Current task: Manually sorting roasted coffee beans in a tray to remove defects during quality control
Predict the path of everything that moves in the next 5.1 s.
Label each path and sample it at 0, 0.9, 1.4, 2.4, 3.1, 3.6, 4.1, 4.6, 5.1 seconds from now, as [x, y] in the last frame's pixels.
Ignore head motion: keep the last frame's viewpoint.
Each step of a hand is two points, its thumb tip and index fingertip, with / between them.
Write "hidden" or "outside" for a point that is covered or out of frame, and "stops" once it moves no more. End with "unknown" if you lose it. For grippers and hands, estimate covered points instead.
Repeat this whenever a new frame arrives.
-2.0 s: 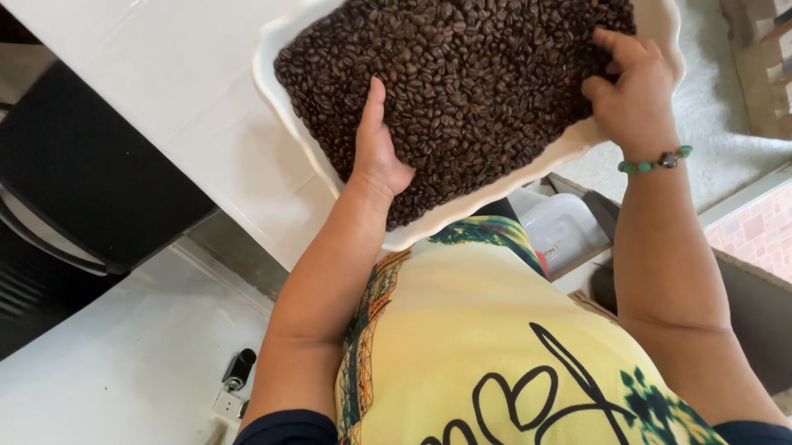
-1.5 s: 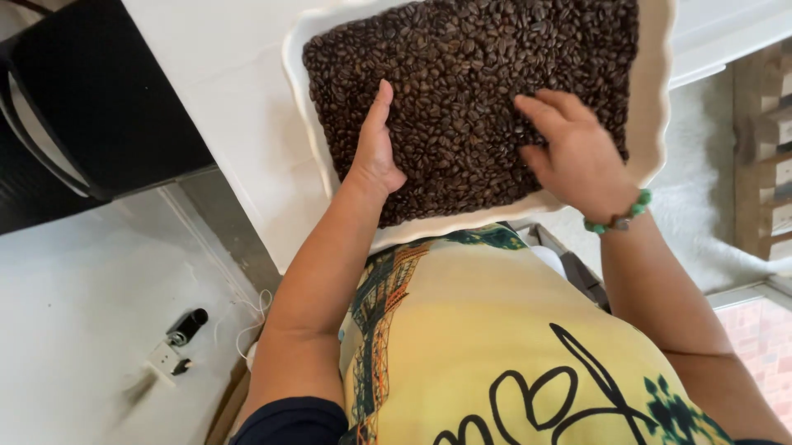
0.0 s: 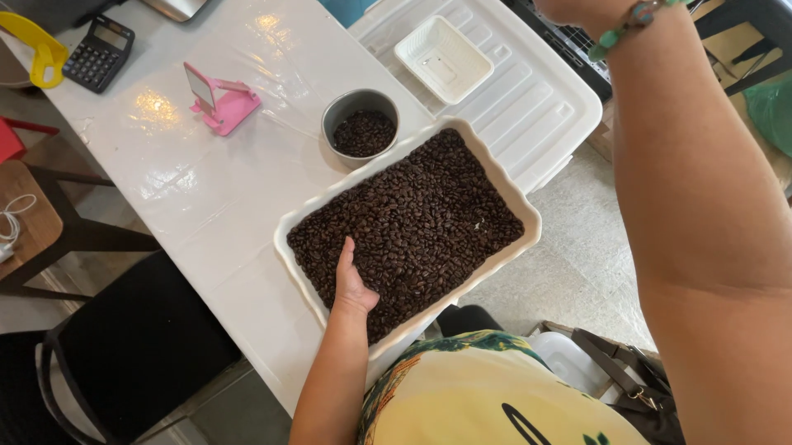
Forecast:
left hand: [346, 242]/[371, 244] [340, 241]/[363, 245] [351, 241]/[367, 248] [389, 253]/[370, 239] [408, 270]/[394, 246] [393, 243]/[365, 228] [362, 226]/[363, 230] [365, 224]/[366, 225] [381, 241]/[369, 225]
right hand: [548, 26]/[551, 37] [411, 231]/[396, 186] [430, 248]/[399, 221] [414, 243]/[397, 222] [462, 160]/[442, 118] [440, 197]/[432, 160] [389, 253]/[370, 214] [397, 242]/[375, 229] [458, 178]/[440, 177]

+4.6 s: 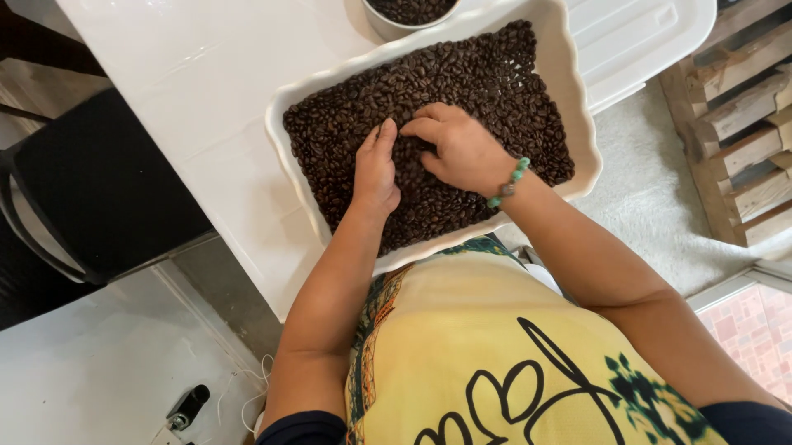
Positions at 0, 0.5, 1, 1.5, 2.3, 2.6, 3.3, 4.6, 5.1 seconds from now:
left hand: [397, 117]/[393, 117] [412, 147]/[399, 119] [417, 160]/[405, 131] [398, 155]/[387, 132] [384, 119]/[408, 117] [386, 116]/[422, 114] [381, 138]/[382, 130] [375, 124]/[385, 128] [376, 124]/[388, 127]
right hand: [429, 150]/[407, 128] [520, 79]/[497, 71] [509, 105]/[513, 91] [496, 120]/[487, 111] [463, 139]/[439, 103] [463, 138]/[436, 103] [475, 170]/[482, 113] [471, 174]/[454, 156] [467, 128]/[461, 118]

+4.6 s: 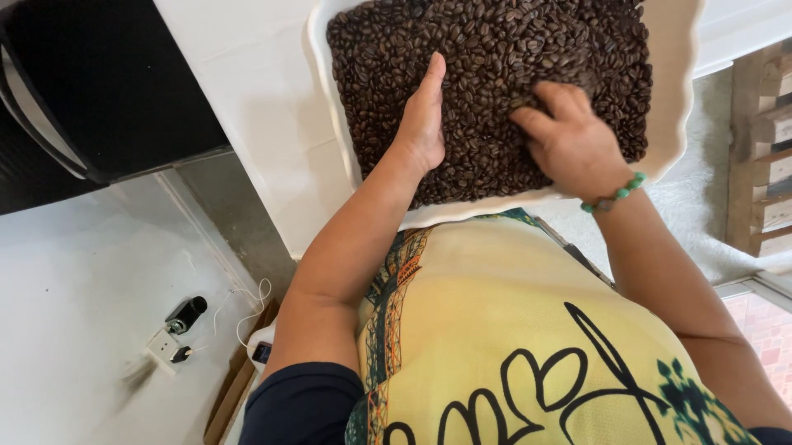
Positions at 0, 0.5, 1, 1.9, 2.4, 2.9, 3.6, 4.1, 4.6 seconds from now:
left hand: [441, 56]/[441, 62] [441, 55]/[445, 62] [439, 51]/[447, 59] [459, 60]/[460, 58] [463, 71]/[460, 56] [467, 149]/[471, 115] [468, 89]/[469, 92] [475, 74]/[481, 82] [475, 71]/[489, 79]
right hand: [529, 136]/[516, 111] [542, 80]/[540, 66] [509, 65]/[505, 49] [549, 64]/[539, 56] [543, 70]/[535, 66] [526, 169]/[524, 160] [549, 118]/[539, 100] [573, 124]/[570, 113] [539, 113]/[539, 108]

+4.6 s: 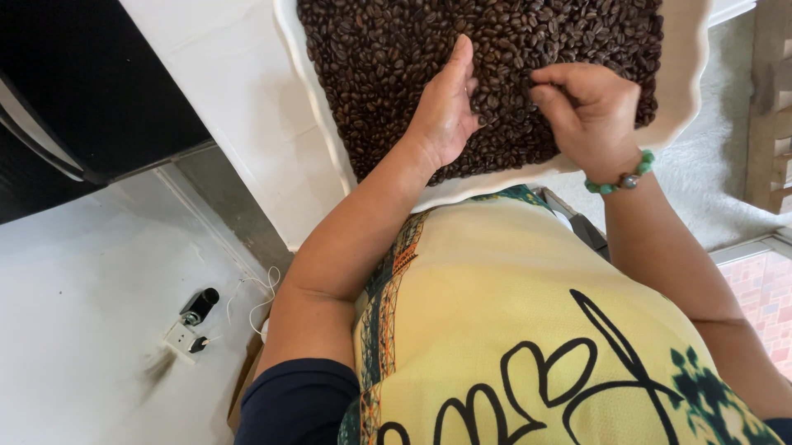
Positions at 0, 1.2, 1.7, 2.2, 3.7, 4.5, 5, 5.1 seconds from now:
left hand: [461, 39]/[481, 46] [418, 106]/[414, 75] [403, 75]/[407, 61] [405, 57]/[414, 58] [415, 72]/[418, 60] [435, 53]/[448, 53] [448, 45]/[478, 45] [449, 45]/[485, 47]

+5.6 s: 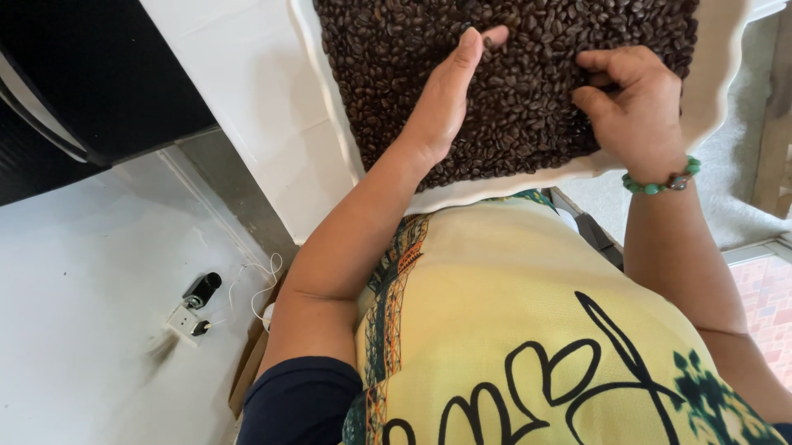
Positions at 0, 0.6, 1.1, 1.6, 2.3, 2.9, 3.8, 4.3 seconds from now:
left hand: [471, 38]/[509, 29] [452, 51]/[451, 48] [453, 36]/[456, 37] [442, 34]/[448, 31] [488, 175]/[484, 182] [518, 139]/[505, 117] [470, 74]/[474, 66] [448, 96]/[458, 89]
right hand: [582, 89]/[580, 57] [558, 112]/[573, 33] [526, 121]/[521, 51] [520, 115]/[520, 38] [523, 177]/[513, 165] [530, 127]/[521, 121] [542, 117]/[533, 69] [524, 145]/[527, 87]

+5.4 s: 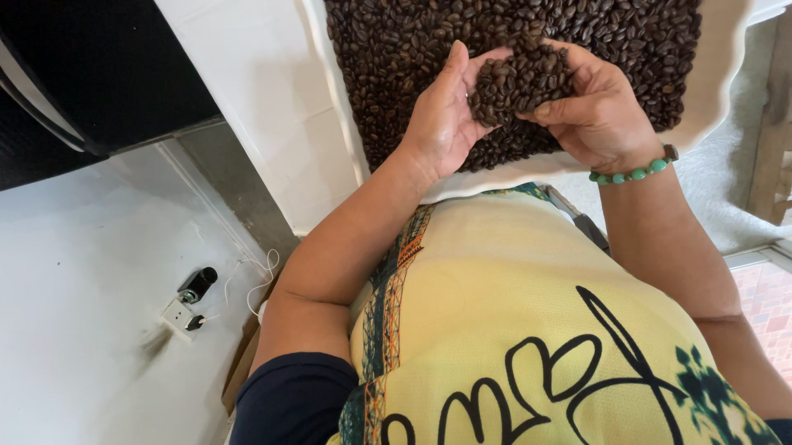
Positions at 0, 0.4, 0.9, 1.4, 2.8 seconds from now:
left hand: [456, 45]/[509, 51] [458, 33]/[520, 39] [458, 29]/[522, 38] [469, 49]/[478, 35] [462, 37]/[479, 35]
right hand: [533, 115]/[529, 52] [548, 104]/[553, 29] [547, 68]/[545, 54] [551, 102]/[551, 50] [549, 76]/[548, 85]

